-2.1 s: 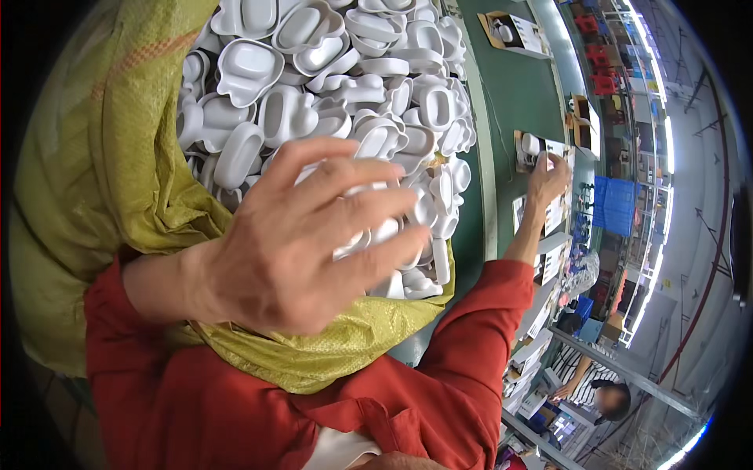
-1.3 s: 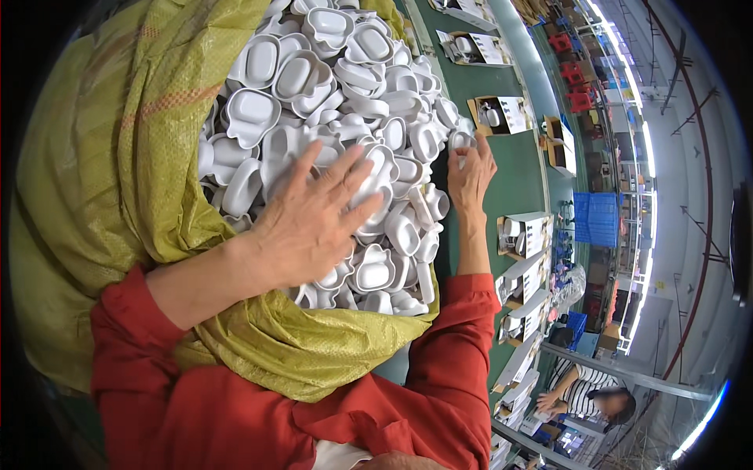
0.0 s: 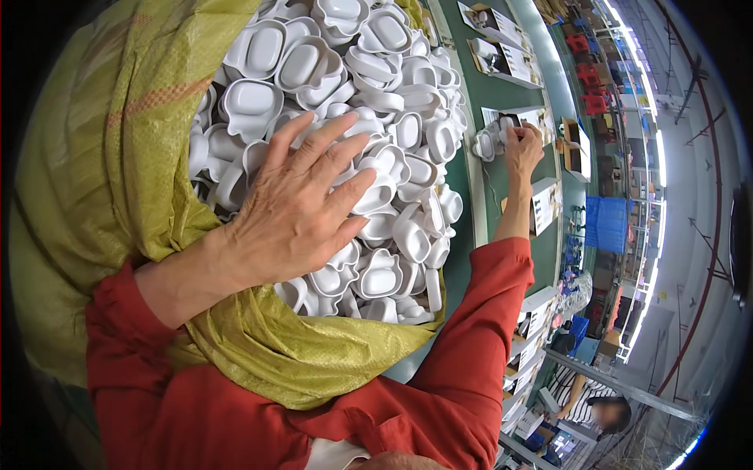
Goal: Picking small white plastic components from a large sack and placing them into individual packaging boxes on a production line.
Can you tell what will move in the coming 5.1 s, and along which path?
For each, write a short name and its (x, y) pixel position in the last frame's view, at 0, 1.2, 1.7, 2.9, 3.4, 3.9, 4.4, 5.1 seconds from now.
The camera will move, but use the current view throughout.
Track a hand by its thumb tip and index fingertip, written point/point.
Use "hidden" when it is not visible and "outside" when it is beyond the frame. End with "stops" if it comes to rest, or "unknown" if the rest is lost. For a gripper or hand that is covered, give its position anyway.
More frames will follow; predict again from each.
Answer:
white plastic component: (484, 146) (484, 146) (487, 199) (523, 217) hidden hidden hidden hidden
white plastic component: hidden hidden hidden hidden (448, 129) (519, 170) hidden hidden
white plastic component: hidden hidden hidden hidden hidden hidden (425, 123) (513, 140)
left hand: (347, 222)/(365, 175) (339, 215)/(361, 175) (343, 204)/(363, 168) (329, 202)/(349, 139) (336, 273)/(373, 205) (223, 131)/(221, 52) (293, 138)/(310, 89) (342, 45)/(376, 30)
right hand: (506, 128)/(514, 131) (509, 234)/(515, 234) (484, 214)/(490, 213) (528, 218)/(533, 217) (435, 147)/(444, 143) (516, 177)/(519, 178) (414, 126)/(422, 119) (507, 141)/(512, 144)

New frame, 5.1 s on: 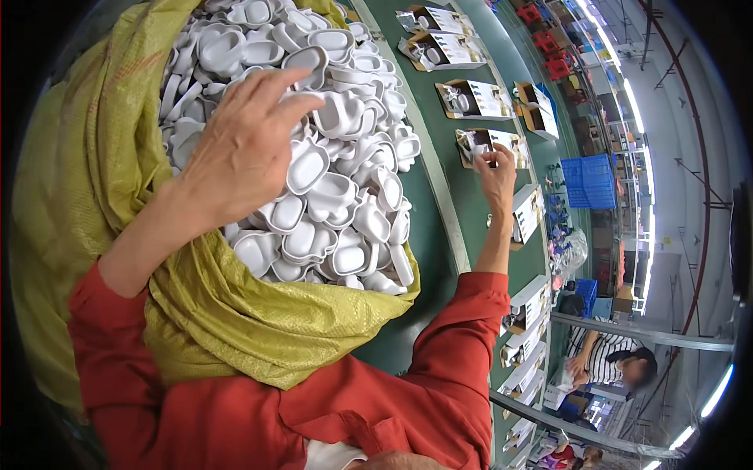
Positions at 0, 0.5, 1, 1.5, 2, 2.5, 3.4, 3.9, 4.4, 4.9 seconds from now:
white plastic component: hidden (411, 155) (478, 139) hidden hidden hidden hidden hidden hidden hidden
white plastic component: (406, 143) (406, 143) (406, 143) (416, 89) hidden hidden hidden hidden hidden hidden
white plastic component: hidden hidden hidden hidden hidden hidden hidden (402, 48) (507, 139) hidden
white plastic component: hidden hidden hidden hidden hidden hidden hidden hidden (477, 168) (478, 188)
left hand: (277, 132)/(311, 101) (336, 159)/(343, 123) (328, 145)/(333, 111) (330, 132)/(337, 103) (331, 130)/(337, 100) (337, 127)/(343, 99) (339, 126)/(344, 96) (335, 126)/(340, 95) stops
right hand: (476, 157)/(481, 158) (484, 168)/(493, 164) (478, 148)/(485, 150) (418, 125)/(423, 121) (437, 127)/(440, 113) (487, 145)/(493, 141) (505, 115)/(514, 114) (400, 56)/(404, 44) (497, 137)/(512, 132) (478, 196)/(479, 188)

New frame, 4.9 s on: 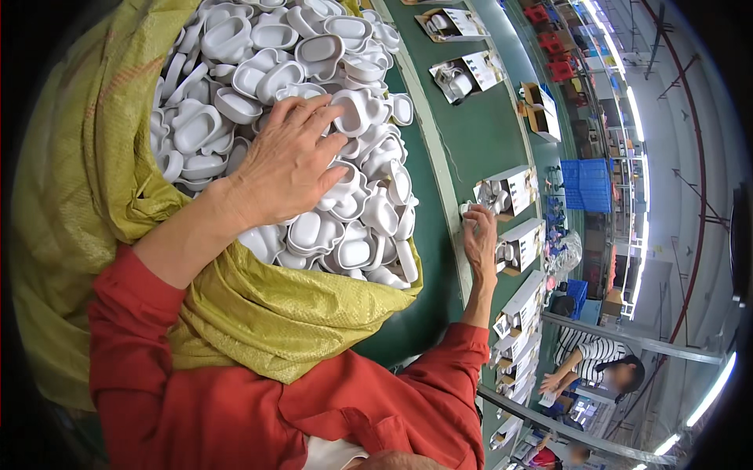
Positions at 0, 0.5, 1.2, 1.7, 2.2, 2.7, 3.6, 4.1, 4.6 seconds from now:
white plastic component: (467, 211) (474, 120) hidden hidden hidden hidden hidden hidden hidden
white plastic component: (401, 108) (401, 108) (401, 108) (496, 145) hidden hidden hidden hidden hidden
white plastic component: hidden hidden hidden hidden (378, 98) (461, 154) hidden hidden hidden
white plastic component: hidden hidden hidden hidden hidden hidden (396, 185) (461, 163) hidden
left hand: (335, 172)/(341, 140) (338, 180)/(342, 145) (332, 183)/(337, 148) (336, 184)/(341, 149) (342, 168)/(339, 110) (331, 164)/(325, 115) (328, 159)/(326, 110) (343, 167)/(355, 127) (370, 296)/(393, 260)
right hand: (468, 223)/(469, 215) (481, 128)/(480, 123) (410, 134)/(417, 125) (494, 135)/(503, 135) (367, 110)/(373, 91) (459, 167)/(467, 171) (384, 187)/(402, 178) (461, 164)/(469, 158) (436, 171)/(445, 176)

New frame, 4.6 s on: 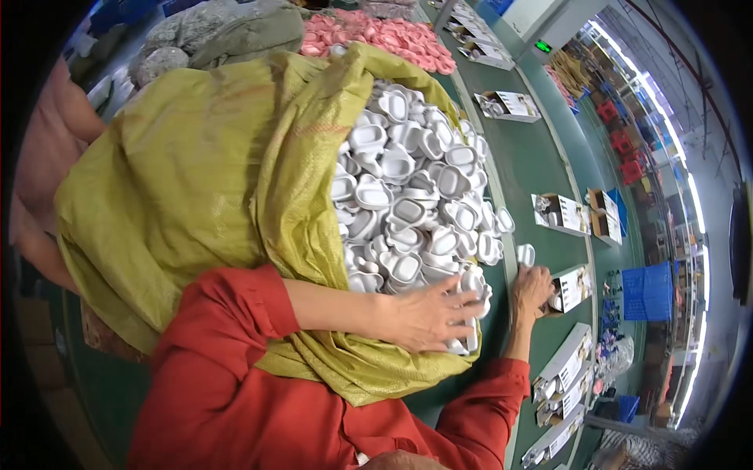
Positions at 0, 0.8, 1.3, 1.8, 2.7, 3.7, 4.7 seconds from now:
white plastic component: (526, 254) (526, 254) (522, 229) (521, 187) hidden hidden hidden
left hand: (448, 350)/(474, 326) (432, 258)/(449, 229) (423, 231)/(437, 193) (425, 235)/(440, 197) (453, 225)/(461, 202) (438, 291)/(456, 249) (437, 259)/(448, 224)
right hand: (526, 267)/(532, 273) (566, 256)/(573, 255) (522, 250)/(526, 250) (541, 195)/(547, 196) (499, 228)/(504, 224) (526, 231)/(529, 231) (520, 247)/(529, 237)

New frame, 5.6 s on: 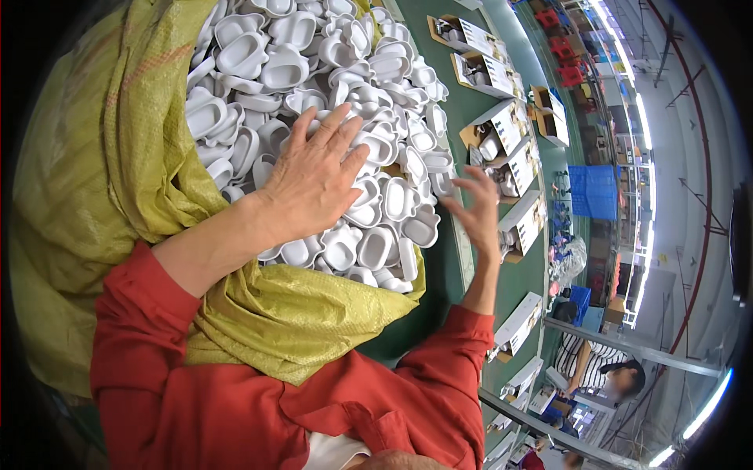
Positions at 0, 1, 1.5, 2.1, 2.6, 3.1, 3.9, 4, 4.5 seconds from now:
white plastic component: hidden (452, 188) (445, 182) (505, 177) hidden hidden hidden hidden hidden
white plastic component: hidden hidden hidden hidden (440, 116) (501, 138) hidden hidden hidden
left hand: (349, 192)/(361, 149) (359, 192)/(366, 151) (356, 190)/(363, 149) (358, 191)/(364, 149) (369, 207)/(389, 173) (365, 241)/(386, 212) (349, 273)/(371, 251) (347, 240)/(362, 219) (343, 213)/(359, 198)
right hand: (448, 195)/(457, 179) (495, 147)/(499, 150) (442, 196)/(450, 192) (511, 176)/(517, 177) (438, 123)/(444, 124) (500, 138)/(505, 144) (468, 97)/(474, 100) (478, 106)/(484, 109) (435, 82)/(442, 79)

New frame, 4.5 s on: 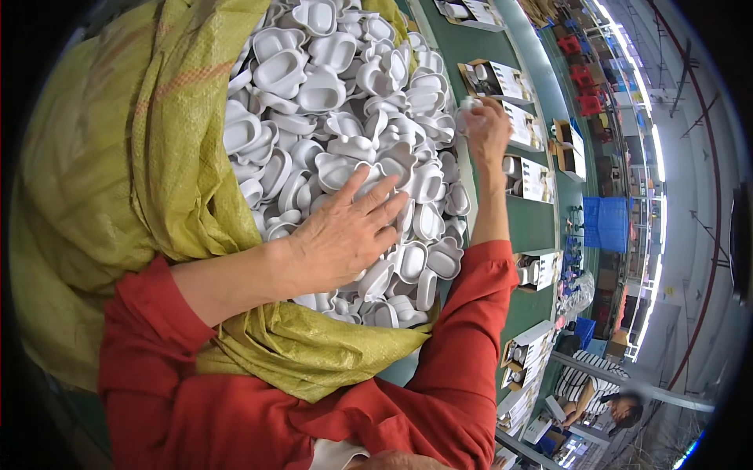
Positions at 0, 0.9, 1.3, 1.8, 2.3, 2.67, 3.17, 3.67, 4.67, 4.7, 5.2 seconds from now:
white plastic component: hidden (456, 201) (456, 201) (453, 180) (507, 150) (517, 168) hidden hidden hidden hidden hidden
white plastic component: hidden hidden hidden hidden hidden hidden hidden (449, 206) (449, 206) (450, 202) (503, 158)
left hand: (365, 244)/(382, 231) (369, 246)/(384, 233) (369, 248)/(388, 233) (381, 333)/(399, 318) (370, 237)/(380, 218) (374, 236)/(377, 214) (375, 234)/(378, 211) (376, 231)/(374, 207) (378, 232)/(382, 205) (379, 233)/(382, 205) (377, 232)/(374, 206)
right hand: (464, 114)/(470, 111) (509, 142)/(515, 143) (448, 217)/(459, 204) (442, 185)/(448, 183) (502, 157)/(506, 156) (516, 170)/(519, 170) (507, 198)/(514, 195) (489, 153)/(495, 154) (449, 216)/(458, 201) (450, 213)/(460, 199) (496, 161)/(501, 160)

